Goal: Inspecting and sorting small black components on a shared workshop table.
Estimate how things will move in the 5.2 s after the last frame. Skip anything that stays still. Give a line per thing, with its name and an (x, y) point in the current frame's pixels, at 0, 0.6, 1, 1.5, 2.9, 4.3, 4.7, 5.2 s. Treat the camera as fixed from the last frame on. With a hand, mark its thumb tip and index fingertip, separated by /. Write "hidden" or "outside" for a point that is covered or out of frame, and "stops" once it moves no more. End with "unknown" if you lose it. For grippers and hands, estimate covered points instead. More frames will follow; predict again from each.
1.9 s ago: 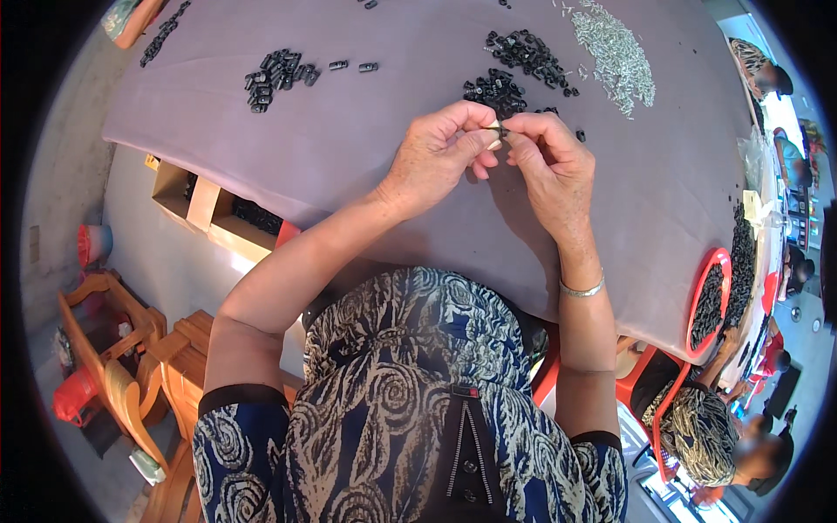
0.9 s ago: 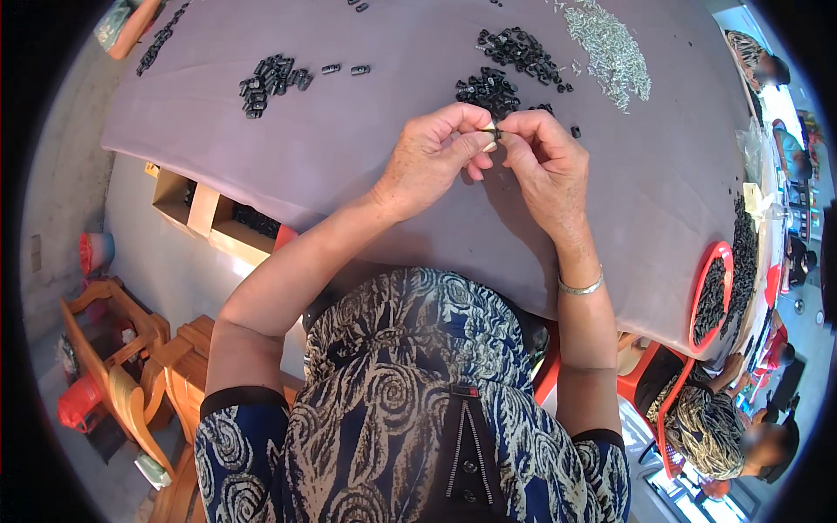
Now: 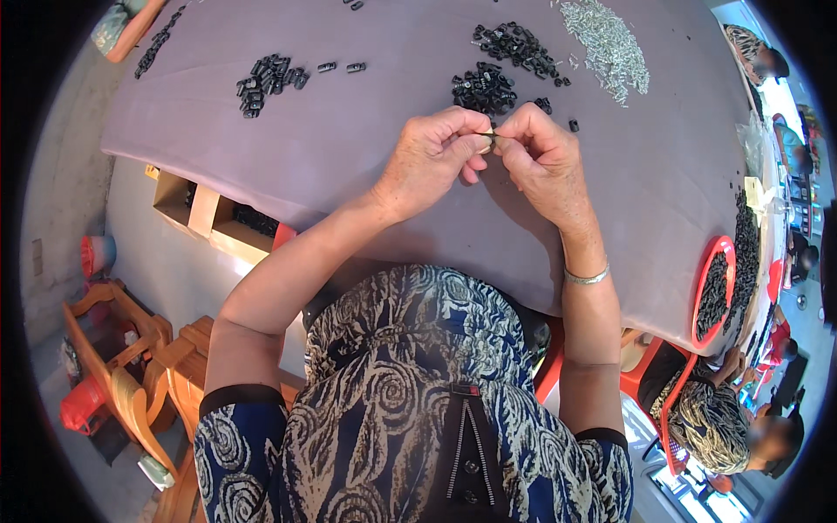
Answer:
black plastic housing: (488, 135) (487, 129) (486, 123) hidden hidden hidden hidden (353, 66)
left hand: (482, 137)/(494, 133) (482, 131)/(491, 131) (476, 127)/(485, 121) (498, 155)/(509, 143) (401, 82)/(405, 66) (367, 68)/(365, 58) (370, 69)/(369, 64) (411, 89)/(410, 81)
right hand: (504, 139)/(510, 142) (502, 131)/(503, 137) (518, 113)/(496, 140) (507, 134)/(468, 135) (432, 185)/(464, 180) (410, 183)/(418, 179) (421, 187)/(425, 182) (437, 194)/(454, 194)

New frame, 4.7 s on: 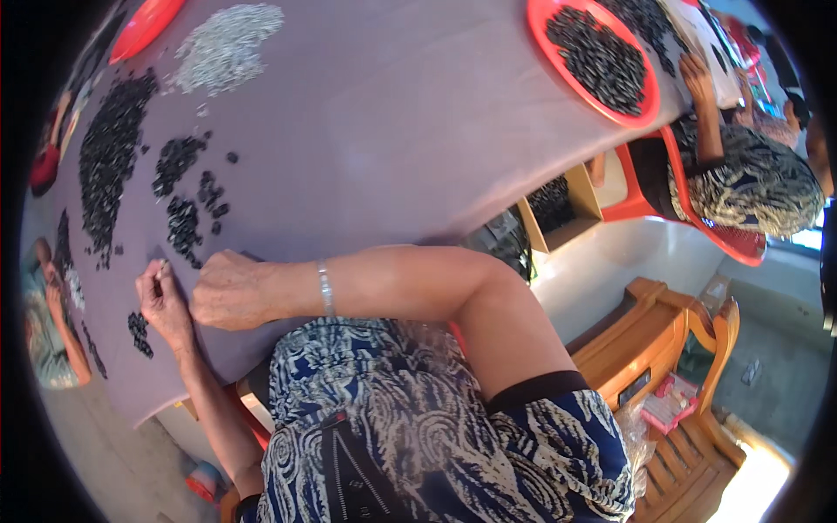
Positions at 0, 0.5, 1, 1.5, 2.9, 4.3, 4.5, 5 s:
left hand: (163, 267)/(161, 263) (179, 259)/(175, 255) (187, 254)/(181, 248) (188, 257)/(180, 252) (206, 259)/(211, 247) (219, 262)/(218, 251) (220, 263)/(218, 253) (204, 258)/(205, 254)
right hand: (224, 312)/(226, 304) (227, 311)/(231, 302) (246, 189)/(242, 185) (247, 194)/(242, 189) (216, 256)/(212, 254) (222, 251)/(216, 252) (224, 249)/(217, 251) (213, 172)/(208, 174)

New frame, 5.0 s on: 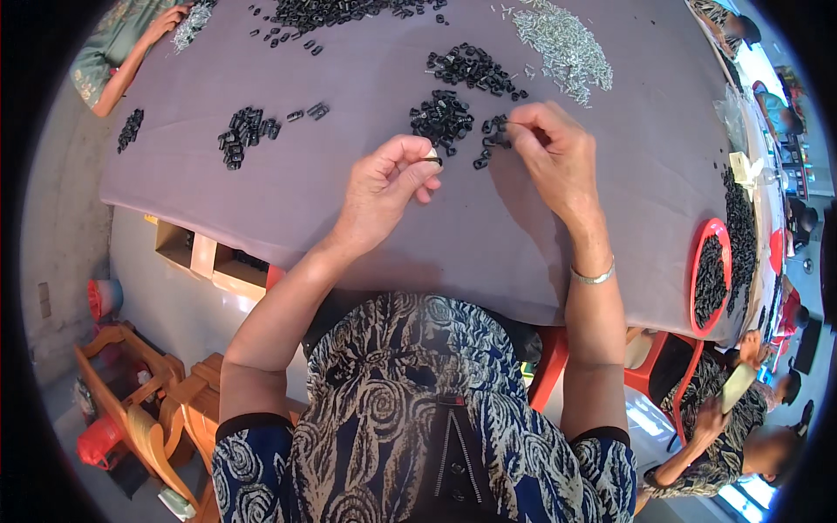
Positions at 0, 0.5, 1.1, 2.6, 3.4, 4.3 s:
left hand: (431, 164)/(433, 161) (434, 167)/(438, 164) (437, 166)/(440, 163) (430, 163)/(443, 150) (436, 161)/(442, 155) (438, 159)/(447, 150)
right hand: (523, 129)/(518, 124) (479, 122)/(474, 123) (494, 123)/(490, 121) (454, 160)/(447, 152) stops

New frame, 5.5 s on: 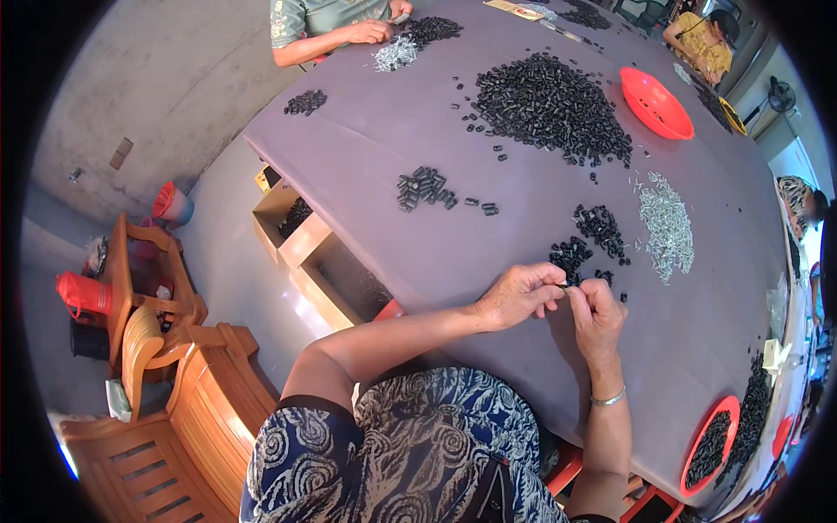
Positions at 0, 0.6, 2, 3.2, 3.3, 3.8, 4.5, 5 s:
black plastic housing: (561, 286) (561, 287) (562, 286) (562, 287) (563, 287) (541, 251) (547, 267) (548, 267)
left hand: (559, 291)/(564, 285) (559, 293)/(565, 283) (558, 291)/(564, 285) (559, 292)/(565, 286) (559, 291)/(565, 284) (538, 257)/(541, 248) (545, 271)/(549, 263) (545, 270)/(550, 264)
right hand: (573, 287)/(582, 294) (572, 287)/(582, 293) (577, 286)/(585, 290) (585, 282)/(590, 283) (589, 284)/(593, 284) (604, 283)/(603, 281) (604, 291)/(603, 284) (589, 284)/(587, 277)

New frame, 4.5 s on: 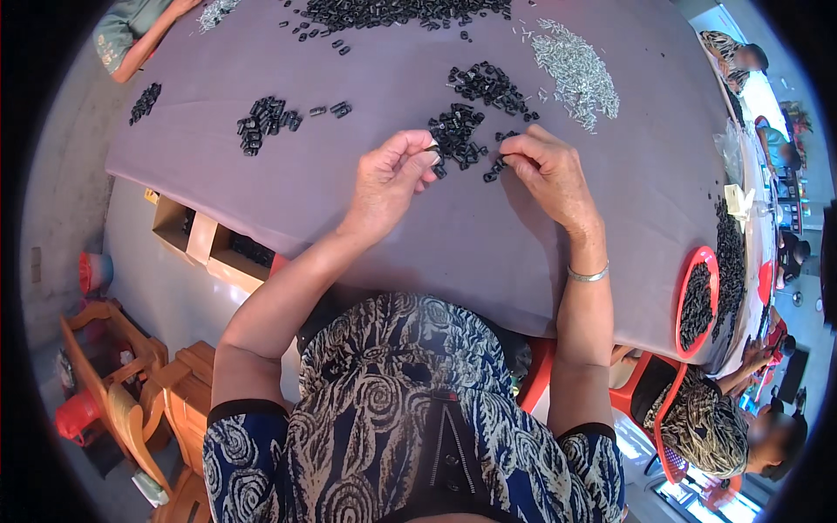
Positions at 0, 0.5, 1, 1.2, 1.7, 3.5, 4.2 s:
black plastic housing: (433, 149) (435, 149) (449, 160) (451, 161) (449, 157) (455, 166) (455, 168)
small black plastic cap: hidden hidden (486, 153) (476, 153) (456, 156) (464, 165) (464, 169)
left hand: (431, 154)/(435, 144) (431, 153)/(436, 144) (444, 164)/(450, 156) (446, 167)/(454, 159) (442, 163)/(450, 156) (452, 171)/(457, 168) (451, 173)/(458, 168)
right hand: (515, 157)/(512, 149) (494, 153)/(489, 146) (492, 159)/(494, 155) (483, 157)/(484, 155) (461, 158)/(464, 156) (475, 166)/(470, 168) (473, 167)/(474, 171)

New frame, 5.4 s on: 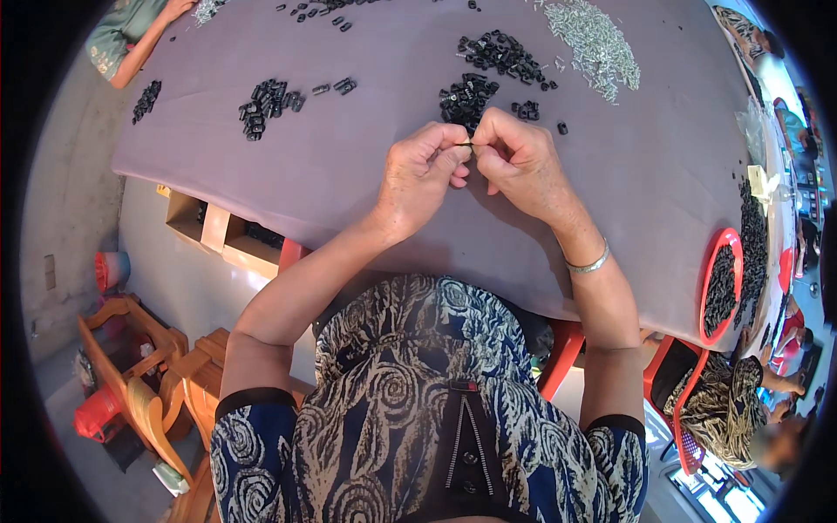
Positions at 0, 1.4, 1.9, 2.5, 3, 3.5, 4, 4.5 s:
black plastic housing: (464, 145) (474, 133) (471, 129) (465, 125) (474, 132) (486, 146) (486, 149) (480, 138)
small black plastic cap: (472, 145) hidden hidden (485, 190) stops
tiny silver spring: hidden (498, 256) (498, 256) (498, 256) (512, 274) (500, 148) (491, 143) hidden
left hand: (463, 149)/(472, 149) (469, 140)/(475, 130) (469, 134)/(475, 129) (462, 132)/(467, 125) (470, 138)/(476, 133) (481, 151)/(487, 148) (482, 153)/(489, 147) (474, 141)/(483, 138)
right hand: (484, 150)/(491, 153) (496, 114)/(501, 157) (502, 115)/(503, 149) (539, 259)/(546, 233) (520, 273)/(528, 264) (515, 150)/(524, 152) (510, 154)/(509, 146) (508, 145)/(508, 132)

